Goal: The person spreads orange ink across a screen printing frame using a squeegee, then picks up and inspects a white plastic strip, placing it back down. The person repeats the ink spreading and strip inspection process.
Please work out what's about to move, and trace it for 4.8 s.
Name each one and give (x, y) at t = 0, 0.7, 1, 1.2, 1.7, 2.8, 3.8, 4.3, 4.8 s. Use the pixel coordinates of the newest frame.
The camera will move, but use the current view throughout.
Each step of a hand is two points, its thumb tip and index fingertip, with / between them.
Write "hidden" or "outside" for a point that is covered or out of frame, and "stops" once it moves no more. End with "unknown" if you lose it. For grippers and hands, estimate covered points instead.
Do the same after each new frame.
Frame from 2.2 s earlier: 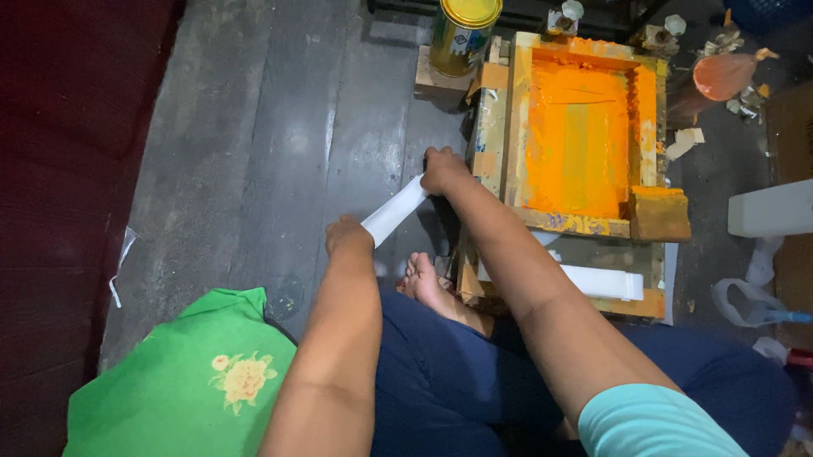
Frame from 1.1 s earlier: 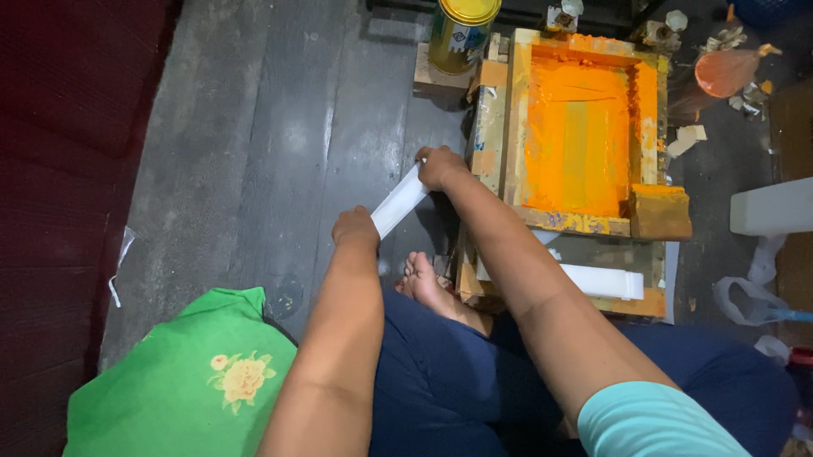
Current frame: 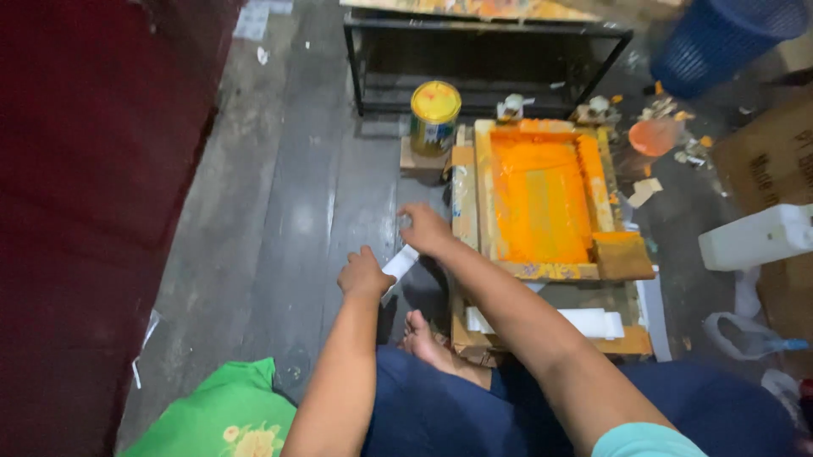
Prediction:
stack of white plastic strips: (395, 268) (406, 280) stops
stack of white plastic strips: (563, 321) (563, 321) (550, 327) (544, 324) (534, 322) (541, 323) (560, 328) stops
single translucent plastic strip: hidden hidden hidden hidden hidden hidden (556, 276) (562, 276) (589, 298)
left hand: (394, 278)/(367, 259) (519, 306)/(501, 269) (535, 344)/(528, 299) (523, 339)/(518, 302) (512, 335)/(505, 306) (513, 334)/(510, 307) (498, 268)/(484, 254) (503, 272)/(493, 260) (523, 291)/(513, 277)
right hand: (404, 230)/(400, 213) (575, 318)/(566, 292) (571, 343)/(558, 302) (575, 341)/(559, 306) (570, 339)/(556, 306) (572, 336)/(568, 311) (598, 274)/(600, 262) (559, 284)/(554, 286) (543, 296)/(537, 311)

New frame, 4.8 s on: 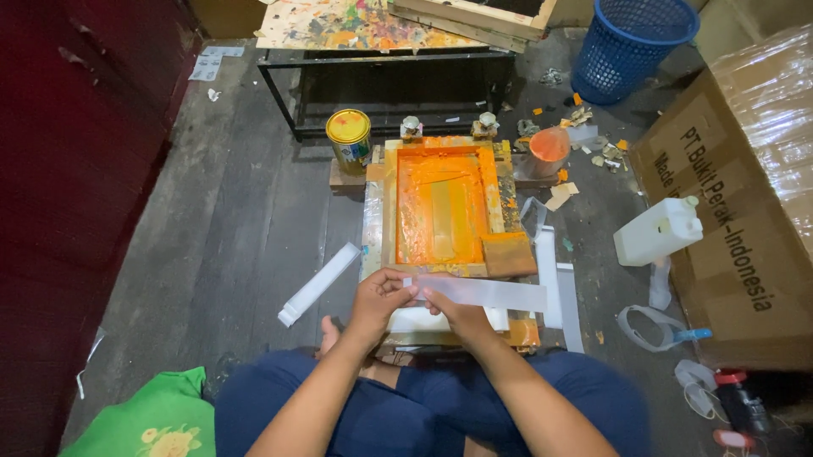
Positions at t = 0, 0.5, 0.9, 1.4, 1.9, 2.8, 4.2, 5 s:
single translucent plastic strip: (474, 292) (459, 280) (446, 271) (427, 262) (422, 260) (382, 283) (429, 260) (430, 254)
left hand: (415, 288)/(410, 277) (401, 277)/(395, 266) (384, 266)/(381, 257) (367, 258)/(363, 250) (360, 257)/(358, 248) (421, 290)/(423, 278) (370, 258)/(369, 249) (367, 259)/(366, 253)
right hand: (427, 291)/(428, 307) (439, 277)/(440, 292) (451, 275)/(455, 287) (465, 261)/(467, 265) (471, 263)/(470, 252) (428, 292)/(432, 280) (482, 257)/(485, 249) (495, 258)/(487, 253)

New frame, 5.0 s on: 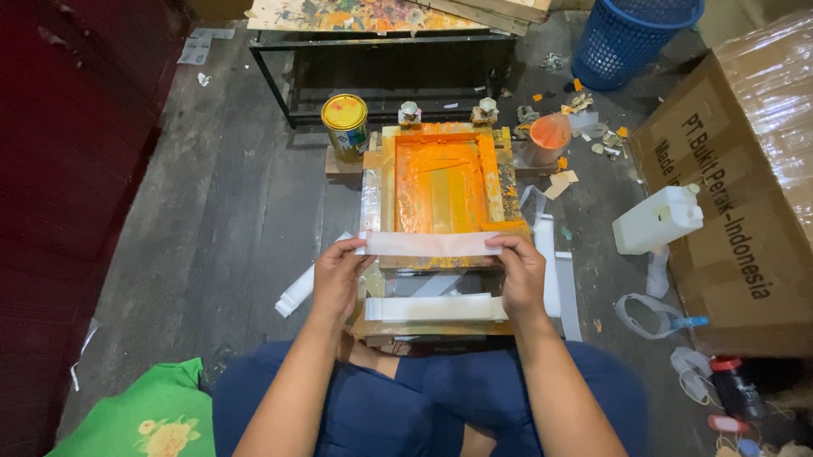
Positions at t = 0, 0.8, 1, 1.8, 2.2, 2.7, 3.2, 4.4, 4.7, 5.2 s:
single translucent plastic strip: (429, 244) (440, 244) (449, 248) (481, 274) (471, 268) (460, 260) (454, 256) (418, 244) (404, 250) (381, 271)
left hand: (365, 249)/(364, 243) (374, 252)/(370, 238) (382, 255)/(378, 240) (420, 278)/(414, 262) (409, 269)/(402, 254) (396, 265)/(390, 250) (389, 259)/(382, 245) (361, 246)/(350, 229) (401, 264)/(401, 256) (420, 276)/(420, 258)
right hand: (495, 247)/(487, 242) (497, 244)/(494, 226) (467, 255)/(462, 252) (430, 275)/(430, 286) (440, 263)/(438, 262) (454, 257)/(450, 249) (463, 253)/(457, 242) (482, 246)/(483, 238) (468, 255)/(471, 247) (435, 279)/(442, 268)

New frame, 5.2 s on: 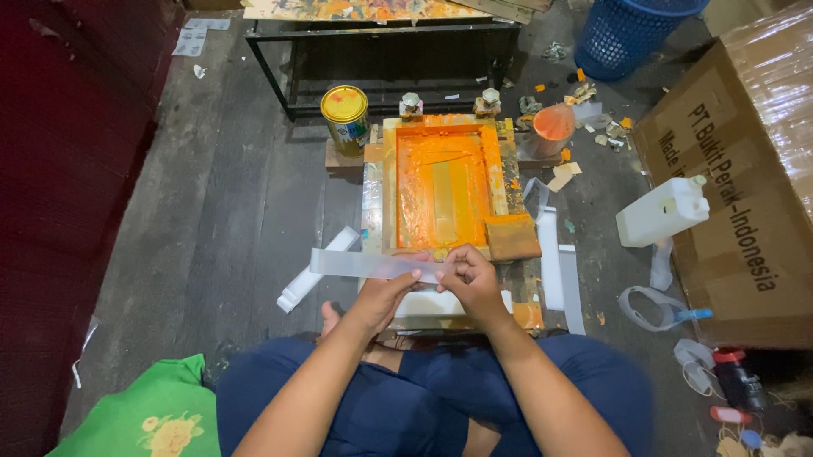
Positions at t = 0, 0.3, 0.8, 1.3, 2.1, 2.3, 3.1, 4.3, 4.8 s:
single translucent plastic strip: (382, 267) (392, 261) (402, 256) (415, 250) (440, 254) (436, 258) (432, 305) (434, 237) (435, 239)
wooden screen printing frame with orange ink: (443, 185) (443, 185) (443, 185) (443, 185) (443, 185) (443, 185) (444, 184) (442, 158) (442, 160)
wooden squeegee: (512, 237) (512, 237) (512, 237) (512, 237) (512, 237) (512, 237) (512, 237) (530, 172) (529, 175)
left hand: (422, 271)/(422, 253) (411, 261)/(412, 244) (397, 253)/(398, 240) (373, 243)/(373, 233) (420, 304)/(421, 280) (423, 309)/(423, 284) (407, 341)/(417, 312) (444, 292)/(437, 272) (443, 291)/(440, 270)
right hand: (437, 274)/(444, 263) (450, 265)/(455, 252) (462, 257)/(467, 244) (474, 248)/(478, 233) (460, 209)/(473, 178) (469, 217)/(478, 189) (474, 255)/(477, 228) (480, 210)/(489, 192) (481, 213)/(493, 188)

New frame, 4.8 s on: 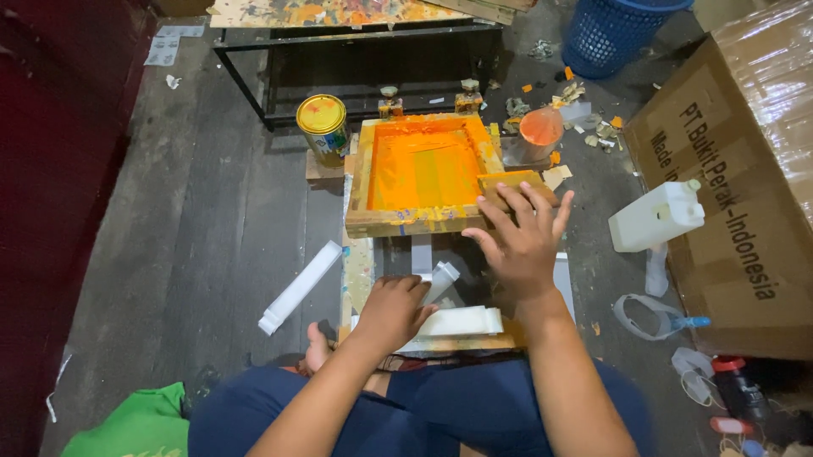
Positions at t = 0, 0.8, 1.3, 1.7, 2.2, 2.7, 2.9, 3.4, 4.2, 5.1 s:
wooden screen printing frame with orange ink: (426, 171) (426, 202) stops
wooden squeegee: (516, 189) (500, 243) (469, 244) (436, 196) (441, 240) (441, 232) (434, 196) (432, 215) (432, 202) (438, 259)
left hand: (432, 308)/(428, 286) (393, 308)/(382, 269) (394, 294)/(378, 261) (391, 252)/(378, 222) (388, 283)/(377, 245) (387, 278)/(376, 247) (387, 258)/(380, 230) (391, 260)/(379, 227) (392, 266)/(378, 234) (395, 285)/(380, 247)
right hand: (468, 228)/(479, 201) (462, 284)/(466, 230) (463, 251)/(446, 229) (436, 210)/(418, 188) (437, 258)/(422, 228) (435, 241)/(422, 228) (429, 205)/(419, 195) (430, 235)/(419, 212) (421, 214)/(420, 205) (436, 270)/(426, 251)

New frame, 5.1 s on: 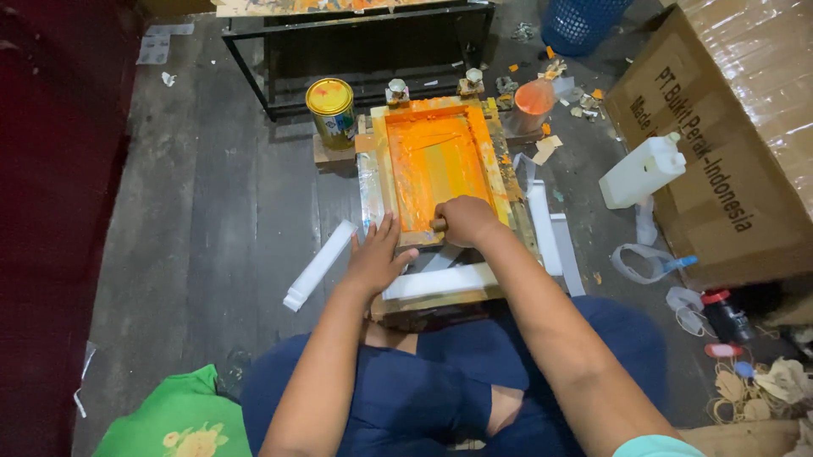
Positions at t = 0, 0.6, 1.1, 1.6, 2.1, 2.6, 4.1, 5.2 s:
wooden squeegee: (457, 222) (447, 168) (450, 200) (459, 211) (448, 171) (457, 219) stops
left hand: (418, 251)/(397, 220) (416, 227)/(397, 201) (415, 242)/(396, 211) (418, 248)/(397, 218) (416, 229)/(397, 201) (418, 246)/(396, 217) stops
right hand: (452, 236)/(440, 221) (434, 173)/(430, 172) (444, 219)/(435, 211) (449, 216)/(439, 217) (427, 167)/(433, 173) (449, 234)/(438, 217) (450, 235)/(443, 227) (450, 239)/(445, 227)

